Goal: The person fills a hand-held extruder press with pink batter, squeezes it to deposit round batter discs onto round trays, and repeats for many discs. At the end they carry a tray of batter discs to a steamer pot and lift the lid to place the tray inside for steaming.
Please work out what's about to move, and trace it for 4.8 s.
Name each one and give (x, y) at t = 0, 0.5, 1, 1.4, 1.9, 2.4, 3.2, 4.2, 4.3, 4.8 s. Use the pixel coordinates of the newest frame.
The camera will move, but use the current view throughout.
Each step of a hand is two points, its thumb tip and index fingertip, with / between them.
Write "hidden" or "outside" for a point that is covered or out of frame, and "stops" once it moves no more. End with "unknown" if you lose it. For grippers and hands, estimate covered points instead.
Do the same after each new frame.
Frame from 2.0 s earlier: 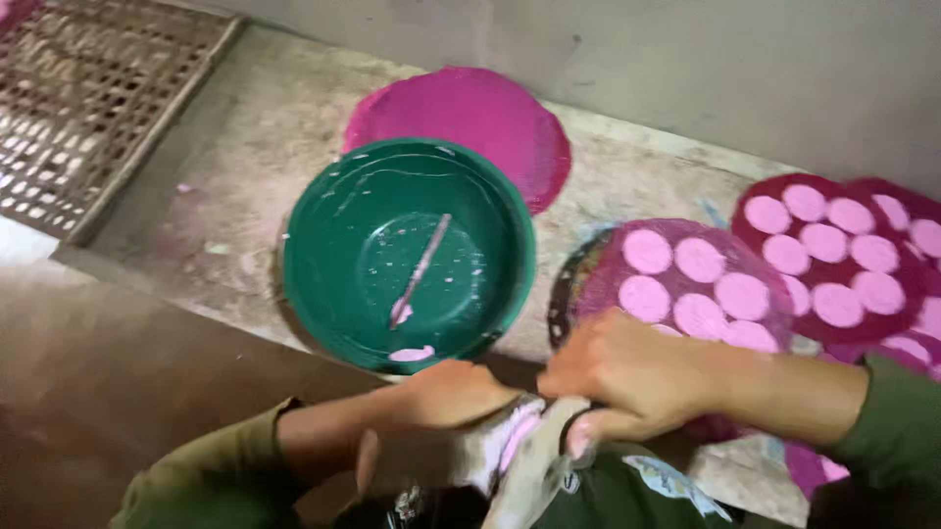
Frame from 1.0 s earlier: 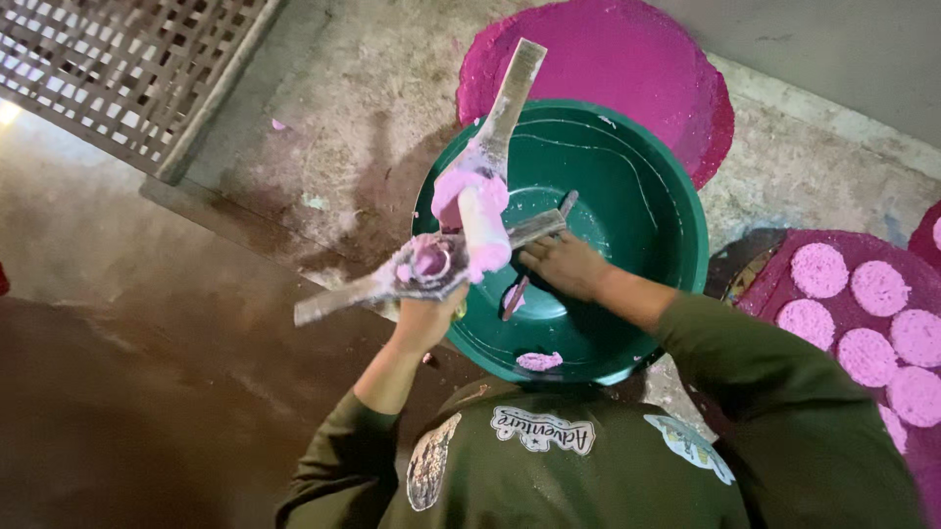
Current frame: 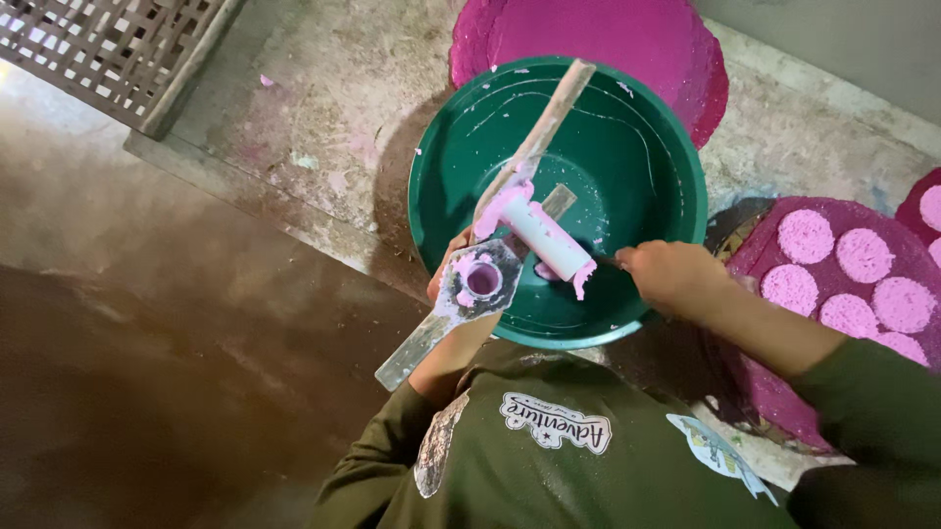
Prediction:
extruder press body with brass barrel: (478, 281) (463, 241) (503, 237) (506, 233) (447, 201) (497, 189) (536, 152) (457, 184) (476, 188) (502, 180)
wooden-handled press plunger: (512, 198) (484, 152) (551, 171) (561, 166) (530, 136) (550, 79) (567, 56) (507, 97) (525, 93) (536, 81)
thin wooden scraper stick: (606, 262) (573, 296) (570, 233) (555, 218) (631, 125) (622, 137) (583, 182) (648, 152) (636, 137) (595, 152)
left hand: (514, 258)/(488, 216) (489, 224)/(452, 178) (509, 235)/(501, 175) (514, 233)/(511, 177) (475, 230)/(476, 214) (534, 218)/(534, 192) (566, 188)/(566, 175) (504, 184)/(485, 128) (507, 187)/(488, 128) (538, 185)/(495, 116)
right hand: (628, 288)/(614, 277) (597, 294)/(581, 285) (629, 227)/(628, 219) (582, 235)/(583, 228) (693, 163)/(676, 130) (639, 175)/(639, 140) (595, 176)/(586, 182) (692, 189)/(687, 174) (674, 185)/(665, 169) (621, 190)/(629, 179)

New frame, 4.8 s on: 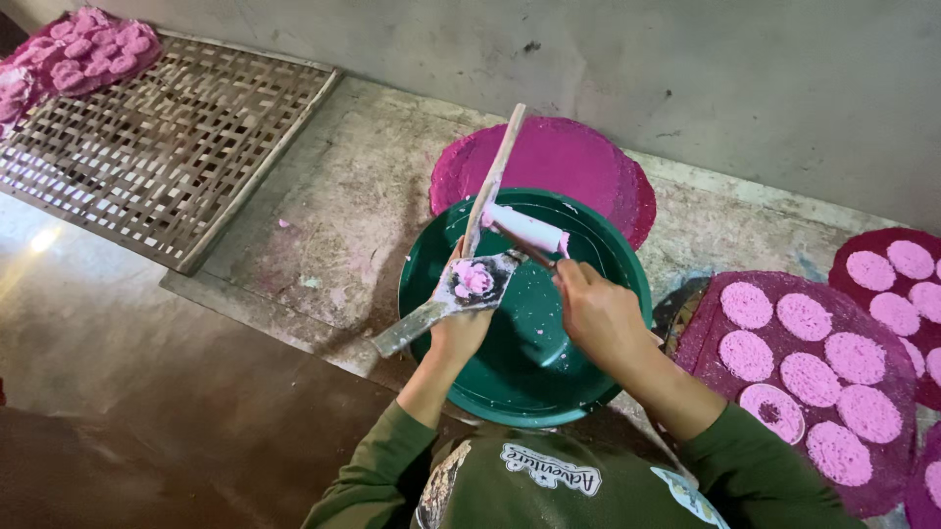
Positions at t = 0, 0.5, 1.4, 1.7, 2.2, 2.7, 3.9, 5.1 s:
extruder press body with brass barrel: (472, 284) (474, 285) (459, 286) (476, 294) (492, 295) (488, 287) (483, 300) (713, 439)
wooden-handled press plunger: (488, 210) (497, 211) (482, 215) (499, 219) (514, 223) (492, 208) (502, 223) outside
thin wooden scraper stick: (538, 256) (567, 202) (630, 242) (616, 255) (499, 320) (524, 284) (548, 304) (523, 326)
left hand: (501, 285)/(461, 237) (490, 279)/(470, 234) (493, 290)/(479, 250) (512, 293)/(489, 252) (521, 300)/(504, 261) (493, 288)/(451, 238) (492, 299)/(462, 237) (734, 486)/(732, 449)
right hand: (562, 281)/(567, 273) (569, 256)/(570, 237) (577, 278)/(576, 240) (576, 267)/(579, 245) (537, 318)/(515, 294) (548, 312)/(538, 285) (561, 322)/(551, 319) outside

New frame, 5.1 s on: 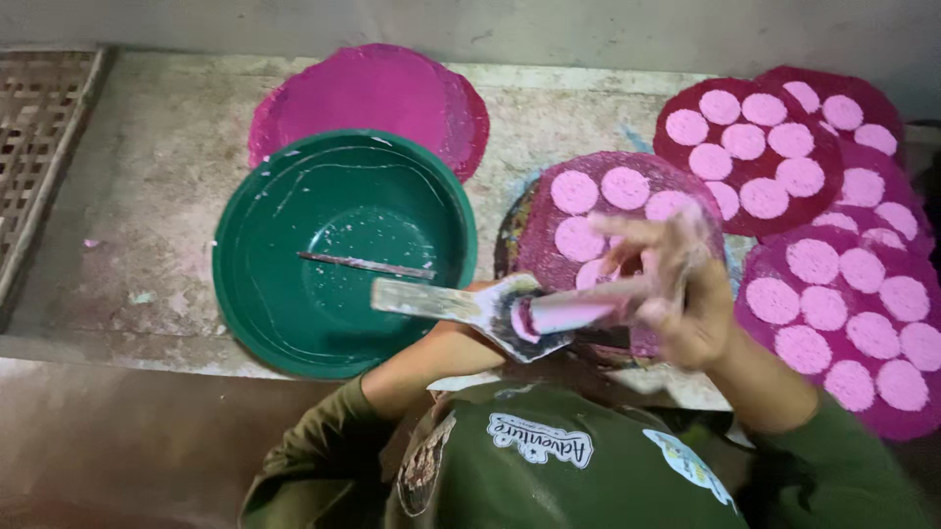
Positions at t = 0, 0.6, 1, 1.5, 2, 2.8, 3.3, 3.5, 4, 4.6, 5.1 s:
extruder press body with brass barrel: (518, 316) (631, 299) (648, 297) (625, 284) (625, 278) (728, 264) (751, 272) (754, 272) (750, 270) (716, 267) (591, 308)
wooden-handled press plunger: (647, 291) (693, 273) (691, 262) (655, 260) (669, 260) (791, 285) (814, 299) (817, 300) (811, 296) (778, 286) (625, 275)
white ring mold: (598, 282) (598, 282) (598, 282) (598, 282) (598, 282) (603, 287) (603, 287) (603, 287) (551, 277) (550, 286) (550, 286)
left hand: (538, 350)/(536, 318) (645, 311)/(653, 275) (566, 195)/(604, 174) (552, 189)/(565, 198) (559, 227)/(578, 240) (574, 305)/(580, 270) (610, 315)/(576, 258) (610, 314)/(576, 258) (556, 307)/(512, 247) (525, 275)/(494, 241) (495, 263)/(526, 223)
right hand: (640, 321)/(663, 234) (747, 330)/(674, 297) (730, 285)/(705, 341) (689, 285)/(692, 336) (696, 288)/(684, 317) (789, 330)/(729, 323) (809, 346)/(753, 308) (811, 343)/(736, 312) (807, 330)/(751, 310) (780, 321)/(731, 305) (673, 296)/(657, 345)

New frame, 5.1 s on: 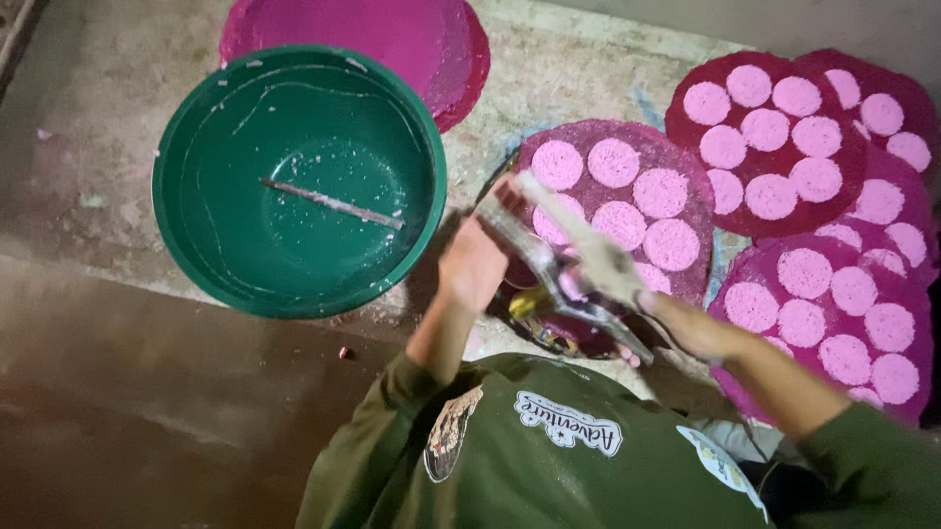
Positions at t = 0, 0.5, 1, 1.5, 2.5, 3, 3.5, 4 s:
extruder press body with brass barrel: (559, 291) (518, 258) (539, 248) (518, 258) (529, 233) (614, 223) (673, 242) (694, 261)
wooden-handled press plunger: (601, 262) (544, 228) (566, 222) (541, 231) (560, 217) (652, 229) (713, 258) (730, 281)
left hand: (460, 228)/(505, 187) (417, 178)/(438, 186) (455, 176)/(467, 181) (433, 182)/(445, 187) (489, 207)/(509, 202) (497, 289)/(487, 252) (490, 274)/(487, 269) (513, 269)/(514, 267)
right hand: (649, 292)/(624, 338) (580, 248)/(602, 284) (584, 249)/(615, 268) (567, 245)/(595, 283) (585, 243)/(583, 236) (666, 278)/(622, 280) (713, 304)/(660, 290) (726, 327)/(677, 302)

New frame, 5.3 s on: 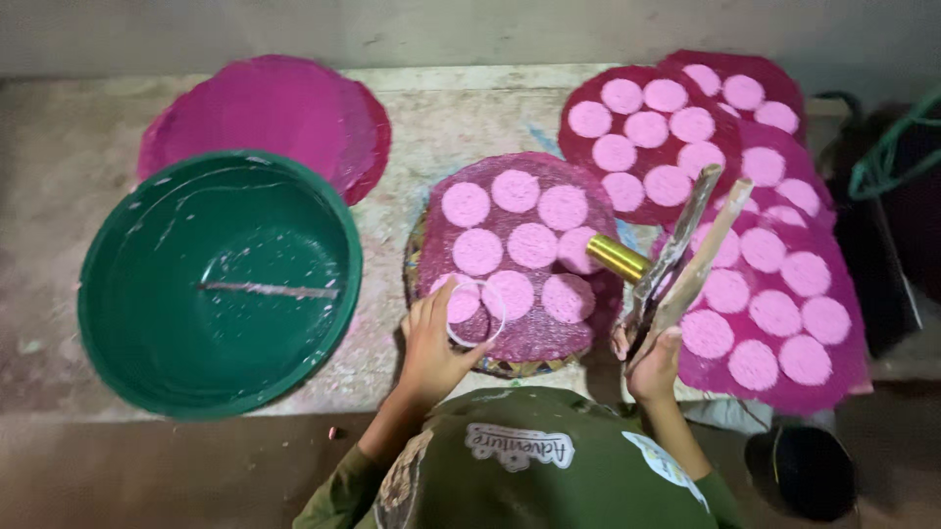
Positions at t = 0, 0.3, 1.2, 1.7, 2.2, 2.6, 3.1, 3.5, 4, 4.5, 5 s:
extruder press body with brass barrel: (647, 273) (764, 294) (605, 252) (671, 294) (550, 288) (566, 293) (572, 283) (579, 282) (516, 314) (490, 304) (555, 261)
wooden-handled press plunger: (681, 291) (801, 316) (649, 262) (713, 302) (581, 269) (591, 273) (604, 270) (616, 268) (536, 285) (509, 282) (582, 250)
white ring mold: (473, 313) (427, 356) (387, 351) stops
left hand: (488, 346)/(448, 279) (447, 384)/(404, 321) (452, 335)/(418, 302) (433, 296)/(399, 257) (496, 184)/(505, 210) (518, 194)/(519, 221) (522, 245)/(540, 271) (526, 291)/(513, 244) (452, 225)/(462, 253) (424, 269)/(450, 264) (421, 339)/(411, 306)
right hand: (697, 334)/(645, 320) (768, 349)/(690, 333) (660, 313)/(608, 307) (664, 357)/(652, 377) (608, 304)/(602, 323) (621, 288)/(636, 312) (631, 296)/(637, 323) (627, 294)/(626, 329) (559, 306)/(585, 324) (535, 300)/(535, 297) (602, 303)/(582, 319)

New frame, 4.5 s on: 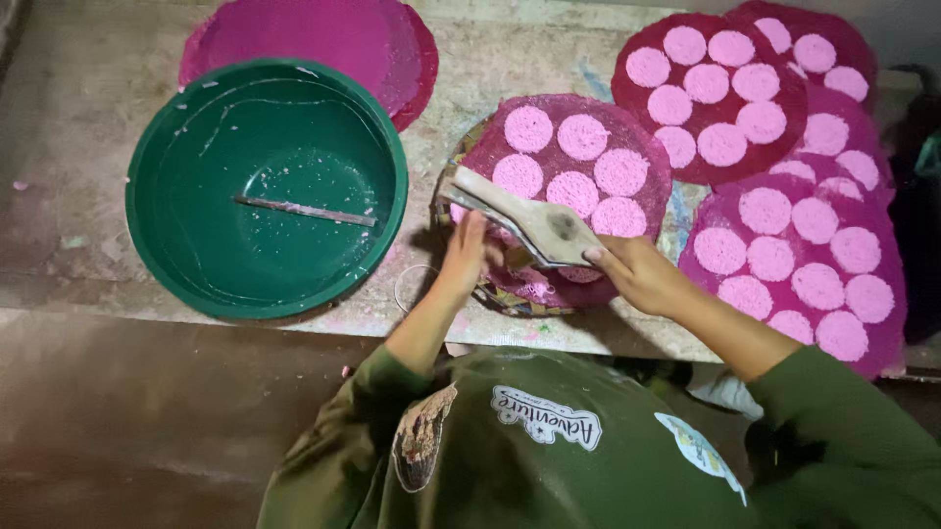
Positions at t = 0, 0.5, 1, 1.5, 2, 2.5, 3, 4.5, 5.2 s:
extruder press body with brass barrel: (535, 251) (606, 212) (496, 179) (278, 169) (282, 179) (291, 168) stops
wooden-handled press plunger: (557, 231) (635, 203) (528, 176) (269, 181) (271, 193) (290, 181) stops
thin wooden scraper stick: (306, 210) (306, 210) (306, 210) (300, 211) (294, 213) (289, 214) (337, 225) (907, 238) (681, 213)
white ring mold: (419, 289) (419, 289) (419, 289) (397, 286) (401, 298) (318, 311) (211, 327) (520, 216) hidden
round woven tray with pink mesh liner: (554, 204) (549, 201) (542, 179) (542, 179) (542, 179) (542, 179) (542, 179) (742, 147) (559, 202)
left hand: (471, 208)/(495, 209) (460, 280)/(452, 246) (433, 308)/(407, 267) (396, 312)/(395, 303) (385, 304)/(388, 293) (372, 304)/(377, 291) (191, 353)/(194, 338) (507, 247)/(513, 238) (348, 267)/(319, 268)
right hand: (584, 250)/(580, 249) (654, 260)/(626, 277) (548, 236)/(543, 224) (348, 193)/(355, 164) (330, 200)/(329, 192) (329, 211)/(334, 201) (362, 228)/(359, 216) (787, 257)/(785, 247) (647, 243)/(642, 255)

